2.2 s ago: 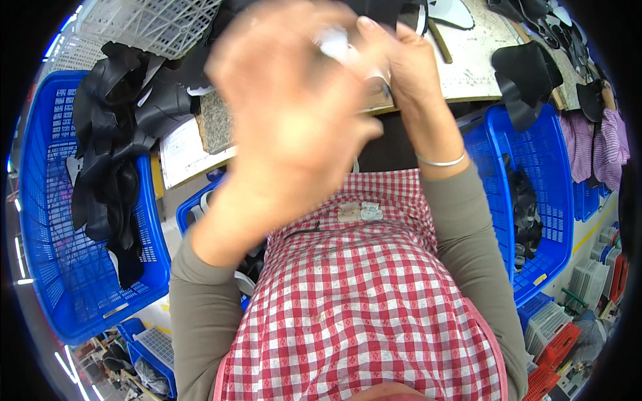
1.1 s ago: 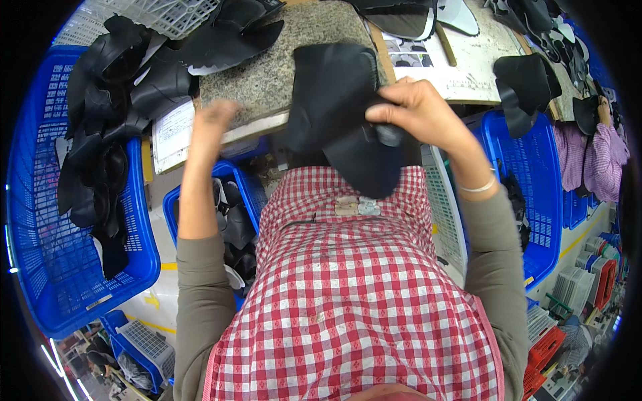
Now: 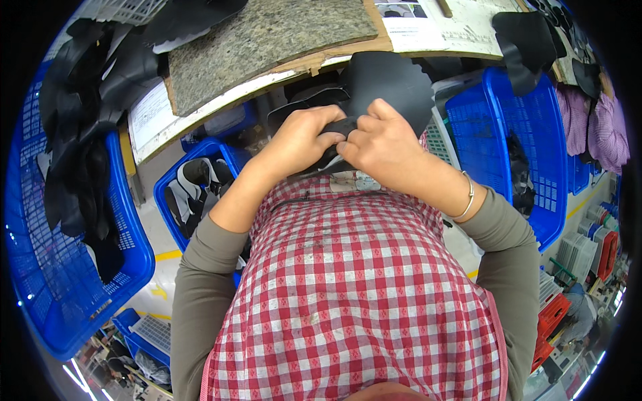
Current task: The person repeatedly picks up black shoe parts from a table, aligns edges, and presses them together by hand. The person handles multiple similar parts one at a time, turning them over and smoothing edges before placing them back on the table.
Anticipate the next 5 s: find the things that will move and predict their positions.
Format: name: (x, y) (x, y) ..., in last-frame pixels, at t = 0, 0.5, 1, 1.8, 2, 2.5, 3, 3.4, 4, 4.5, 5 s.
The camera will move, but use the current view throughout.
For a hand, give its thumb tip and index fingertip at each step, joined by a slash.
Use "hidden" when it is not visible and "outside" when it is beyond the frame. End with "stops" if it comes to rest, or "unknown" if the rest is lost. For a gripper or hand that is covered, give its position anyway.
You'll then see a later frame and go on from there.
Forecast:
black leather shoe upper: (359, 105) (348, 121) (347, 121) (347, 125) (346, 125) (318, 154) (341, 157) (339, 160) (343, 149) stops
left hand: (336, 137)/(341, 121) (339, 139)/(344, 131) (336, 142)/(344, 134) (340, 136)/(343, 130) (339, 136)/(336, 135) (316, 115)/(314, 118) (319, 130)/(334, 127) (312, 136)/(329, 133) (317, 144)/(304, 116) (323, 141)/(315, 126) (327, 126)/(315, 126)
right hand: (355, 152)/(358, 152) (353, 142)/(368, 144) (349, 140)/(364, 144) (348, 140)/(362, 145) (358, 133)/(362, 142) (330, 142)/(341, 138) (364, 156)/(367, 148) (351, 160)/(350, 150) (328, 146)/(342, 123) (327, 147)/(347, 130) (343, 143)/(366, 136)

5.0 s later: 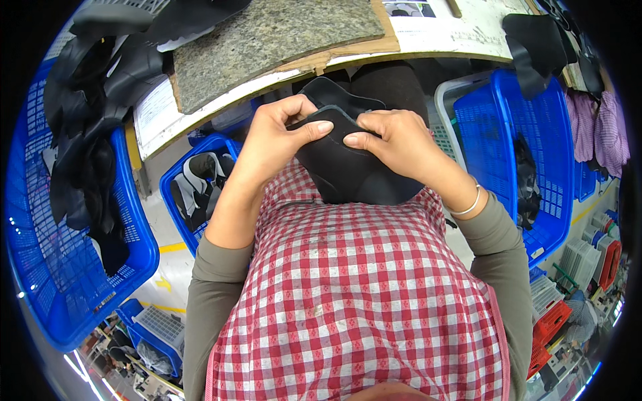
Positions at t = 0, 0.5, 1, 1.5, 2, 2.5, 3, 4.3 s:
black leather shoe upper: (349, 150) (349, 148) (350, 142) (72, 101) (98, 36) (85, 55) stops
black shoe upper with olive and white lining: (72, 195) (72, 195) (72, 195) (72, 195) (72, 195) (61, 153) (54, 165) (64, 174)
left hand: (331, 128)/(319, 127) (338, 145)/(334, 130) (324, 140)/(318, 131) (55, 158)/(53, 150) (67, 87)/(62, 90) (54, 168)/(46, 177) (65, 162)/(49, 169) (286, 41)/(292, 20)
right hand: (346, 145)/(370, 138) (346, 157)/(361, 145) (378, 141)/(377, 132) (347, 132)/(346, 131) (358, 114)/(357, 115) (314, 123)/(314, 123) outside (438, 47)/(431, 17)

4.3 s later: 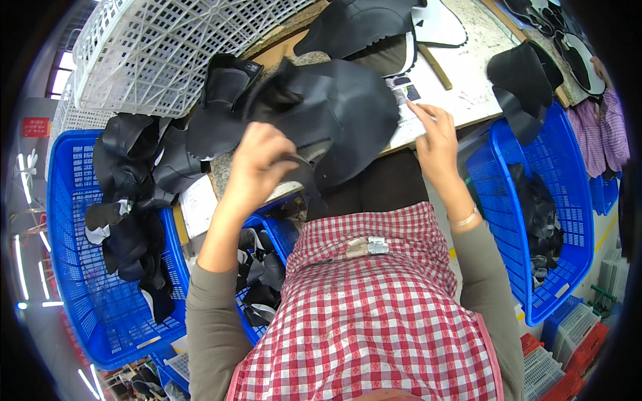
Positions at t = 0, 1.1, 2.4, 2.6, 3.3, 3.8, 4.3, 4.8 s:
black leather shoe upper: (323, 115) (300, 130) (312, 164) (309, 159) (351, 95) (350, 101) (324, 118) (332, 119)
left hand: (291, 164)/(290, 150) (262, 189)/(261, 175) (292, 227)/(294, 207) (293, 227)/(295, 207) (234, 155)/(218, 152) (206, 190)/(221, 178) (294, 159)/(289, 143) (260, 277)/(284, 262)
right hand: (424, 132)/(411, 106) (313, 181)/(285, 157) (337, 197)/(326, 190) (346, 200)/(331, 191) (319, 142)/(315, 132) (349, 128)/(350, 122) (329, 158)/(328, 157) (355, 114)/(347, 116)

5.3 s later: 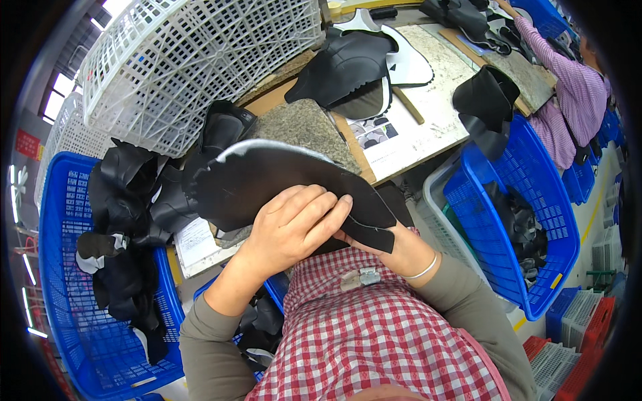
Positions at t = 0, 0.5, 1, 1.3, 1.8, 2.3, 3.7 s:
black leather shoe upper: (286, 190) (293, 203) (284, 194) (294, 184) (295, 182) (304, 178) (312, 173)
left hand: (325, 223)/(342, 204) (323, 239)/(325, 232) (316, 238)/(326, 231) (318, 225)/(325, 215) (324, 226)/(325, 218) (325, 229)/(330, 209) (259, 208)/(265, 212)
right hand: (339, 211)/(327, 196) (335, 202)/(322, 203) (331, 191)/(317, 202) (330, 185)/(321, 197) (336, 184)/(331, 189) (340, 177)/(334, 183) (344, 189)/(351, 184)

